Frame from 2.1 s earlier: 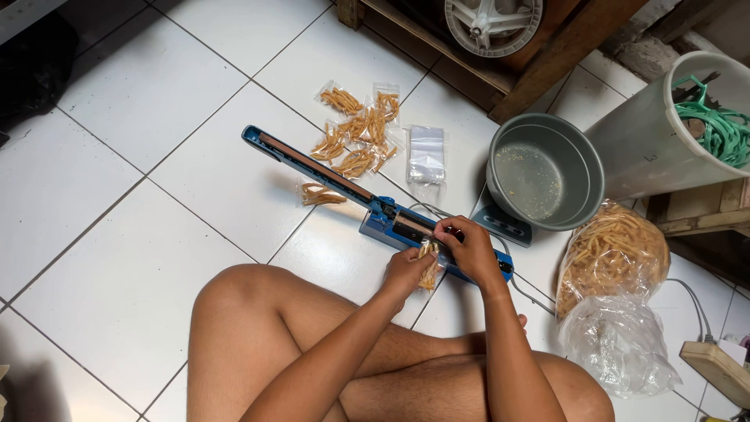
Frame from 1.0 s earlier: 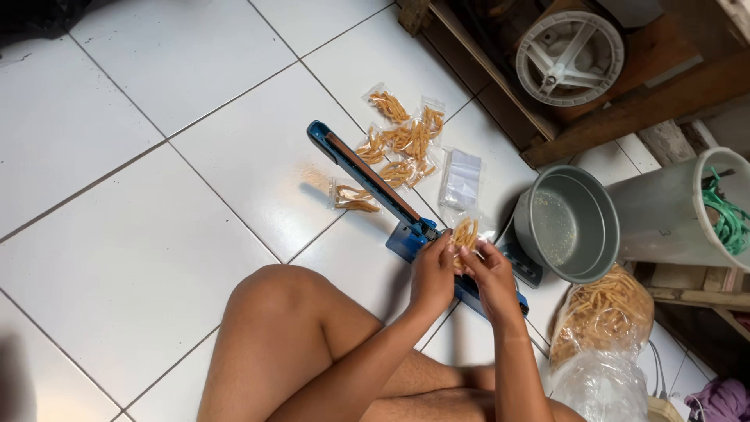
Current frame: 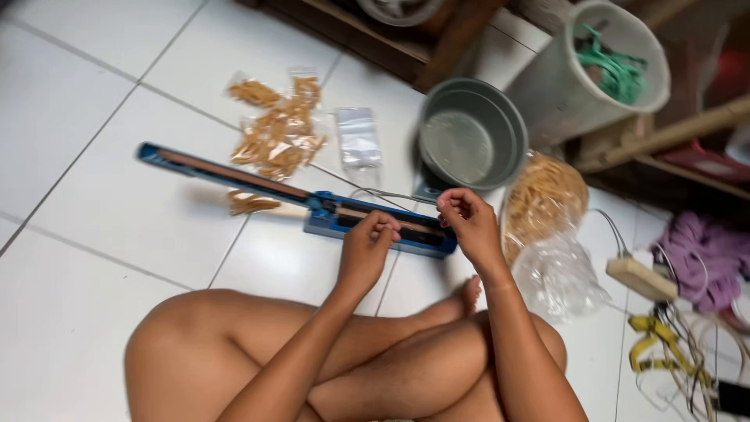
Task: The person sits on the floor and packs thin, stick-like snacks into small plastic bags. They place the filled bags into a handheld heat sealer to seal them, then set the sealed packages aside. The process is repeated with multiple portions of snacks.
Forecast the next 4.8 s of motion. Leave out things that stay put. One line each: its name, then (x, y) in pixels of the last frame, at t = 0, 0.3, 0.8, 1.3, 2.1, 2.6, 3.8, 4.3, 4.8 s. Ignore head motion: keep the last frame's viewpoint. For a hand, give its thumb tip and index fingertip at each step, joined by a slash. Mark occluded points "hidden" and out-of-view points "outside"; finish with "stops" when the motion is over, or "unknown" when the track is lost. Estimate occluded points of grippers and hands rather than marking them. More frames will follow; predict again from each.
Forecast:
large plastic bag of snack sticks: (545, 225) (545, 225) (545, 225) (556, 234) (553, 235) (551, 235) (583, 241) (569, 223) (569, 223)
handful of snack sticks: hidden hidden hidden hidden hidden hidden (574, 300) (453, 161) (460, 169)
left hand: (387, 229)/(399, 228) (497, 283)/(499, 297) (553, 292)/(526, 320) (558, 301)/(531, 323) (560, 297)/(559, 289) (563, 294)/(565, 285) (561, 283)/(567, 282) (383, 215)/(395, 210) (399, 206)/(411, 206)
right hand: (440, 202)/(440, 198) (497, 222)/(499, 216) (577, 282)/(570, 277) (557, 283)/(549, 290) (521, 280)/(519, 284) (522, 280)/(524, 280) (597, 312)/(578, 306) (450, 168)/(446, 165) (476, 164)/(466, 159)

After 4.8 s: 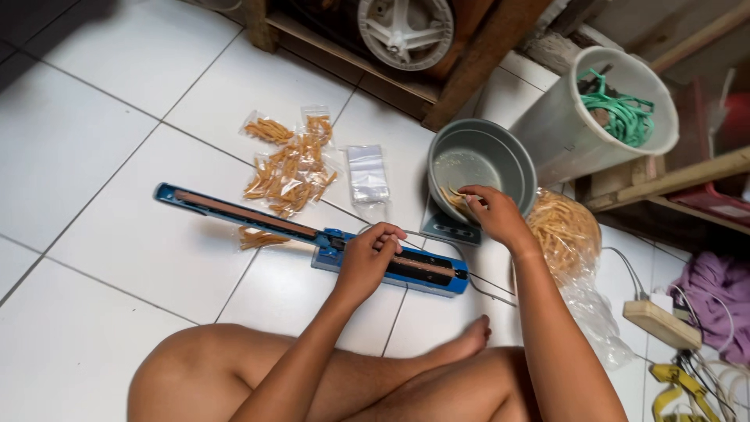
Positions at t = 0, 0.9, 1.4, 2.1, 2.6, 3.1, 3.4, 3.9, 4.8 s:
large plastic bag of snack sticks: (568, 252) (559, 266) (538, 259) (549, 264) (561, 268) (558, 265) (582, 277) (578, 279) (568, 270)
left hand: (391, 240)/(404, 239) (561, 330)/(558, 331) (560, 338)/(523, 344) (540, 329)/(501, 334) (535, 329)/(498, 336) (532, 330)/(499, 334) (576, 351)/(551, 347) (584, 352)/(572, 353) (570, 323)/(560, 337)
right hand: (470, 196)/(460, 190) (532, 311)/(532, 316) (525, 309)/(522, 313) (547, 310)/(539, 310) (565, 319)/(559, 317) (566, 327)/(556, 327) (615, 379)/(607, 361) (619, 372)/(615, 347) (608, 379)/(597, 369)

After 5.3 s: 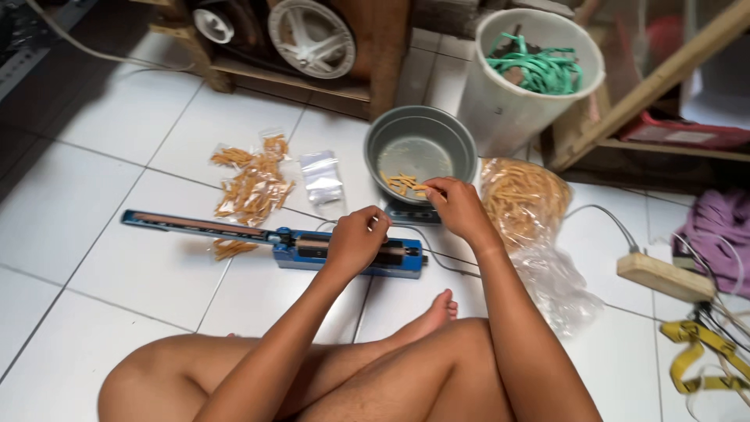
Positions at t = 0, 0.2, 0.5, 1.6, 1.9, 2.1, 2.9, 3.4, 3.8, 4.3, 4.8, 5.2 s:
small clear plastic bag: hidden hidden hidden (332, 246) (342, 246) (342, 254) (347, 257) (342, 265) (345, 253) (354, 252) (349, 259) (337, 279)
left hand: (384, 221)/(390, 227) (338, 240)/(346, 244) (312, 248)/(323, 249) (333, 230)/(337, 232) (345, 250)/(341, 251) (354, 262)/(349, 260) (344, 251)/(348, 254) (347, 255)/(345, 253) (350, 245)/(347, 244) (353, 260)/(356, 251) (348, 262)/(352, 257) (346, 260)/(372, 267)
right hand: (428, 190)/(421, 187) (411, 184)/(406, 177) (387, 186)/(379, 175) (338, 256)/(327, 260) (335, 259)/(342, 232) (343, 257)/(340, 254) (353, 247)/(352, 247) (349, 256)/(346, 247) (355, 247)/(351, 235) (362, 243)/(356, 239) (356, 246)/(342, 252) (356, 267)/(351, 275)

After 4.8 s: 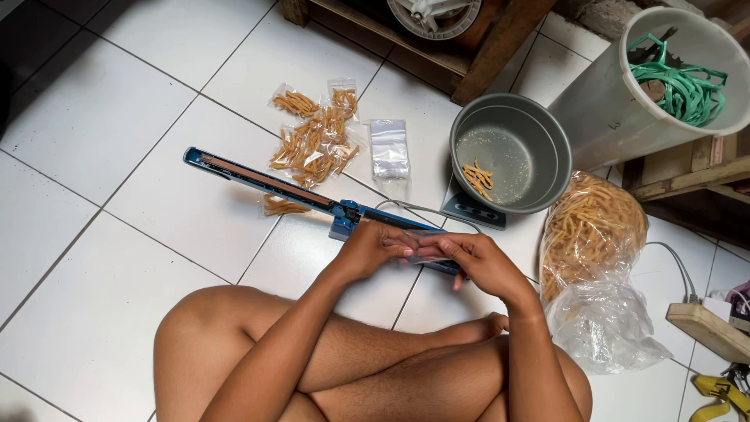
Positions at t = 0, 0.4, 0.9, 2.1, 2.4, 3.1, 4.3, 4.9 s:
small clear plastic bag: (420, 249) (404, 267) (414, 263) (424, 232) (423, 235) (418, 235) (419, 239) (415, 234)
handful of snack sticks: (478, 178) (478, 178) (478, 178) (478, 176) (482, 179) (490, 178) (445, 214) (414, 234)
left hand: (414, 250)/(418, 245) (427, 254)/(435, 258) (431, 295)/(419, 281) (433, 255)/(429, 243) (433, 257)/(428, 245) (428, 254)/(427, 239) (431, 264)/(430, 248) (430, 258)/(432, 244)
right hand: (438, 240)/(416, 242) (429, 260)/(416, 265) (420, 239)/(405, 281) (477, 191)/(485, 178) (492, 182)/(488, 176) (495, 180)/(497, 172) (449, 220)/(444, 209) (439, 221)/(422, 205)

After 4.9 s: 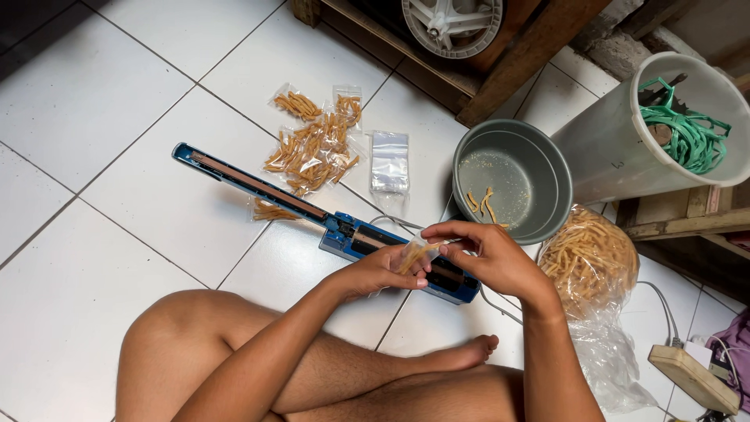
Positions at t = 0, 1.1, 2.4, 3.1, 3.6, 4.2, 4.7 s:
small clear plastic bag: (414, 258) (420, 229) (419, 222) (421, 223) (422, 222) (425, 234) (425, 233)
handful of snack sticks: (412, 258) (422, 229) (418, 225) (416, 226) (416, 226) (433, 235) (435, 233)
few snack sticks: (483, 205) (488, 196) (466, 216) (438, 215) (438, 213) hidden hidden
few snack sticks: hidden hidden hidden hidden hidden (484, 218) (476, 204)
left hand: (426, 284)/(429, 269) (392, 218)/(412, 217) (393, 215)/(413, 211) (394, 215)/(414, 213) (407, 225)/(417, 215) (415, 238)/(420, 222) (413, 234)/(420, 221)
right hand: (441, 249)/(424, 229) (481, 203)/(495, 189) (481, 219)/(477, 206) (455, 214)/(448, 204) (457, 211)/(451, 205) (509, 217)/(506, 212) (480, 216)/(476, 211)

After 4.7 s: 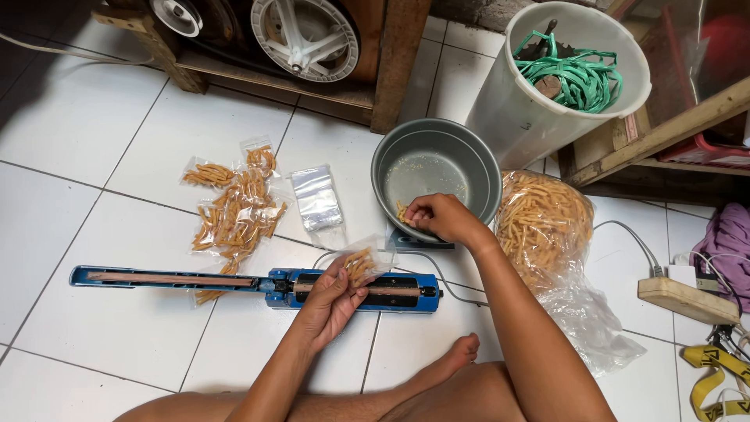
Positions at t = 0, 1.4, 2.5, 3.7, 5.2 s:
small clear plastic bag: (361, 264) (340, 262) (360, 262) (348, 255) (341, 259)
handful of snack sticks: (359, 266) (340, 264) (356, 264) (345, 259) (338, 262)
few snack sticks: (404, 215) (332, 254) hidden hidden hidden
few snack sticks: hidden hidden (404, 214) (372, 241) (337, 252)
right hand: (412, 225)/(407, 221) (352, 250)/(348, 247) (394, 225)/(394, 211) (370, 248)/(358, 231) (348, 246)/(340, 238)

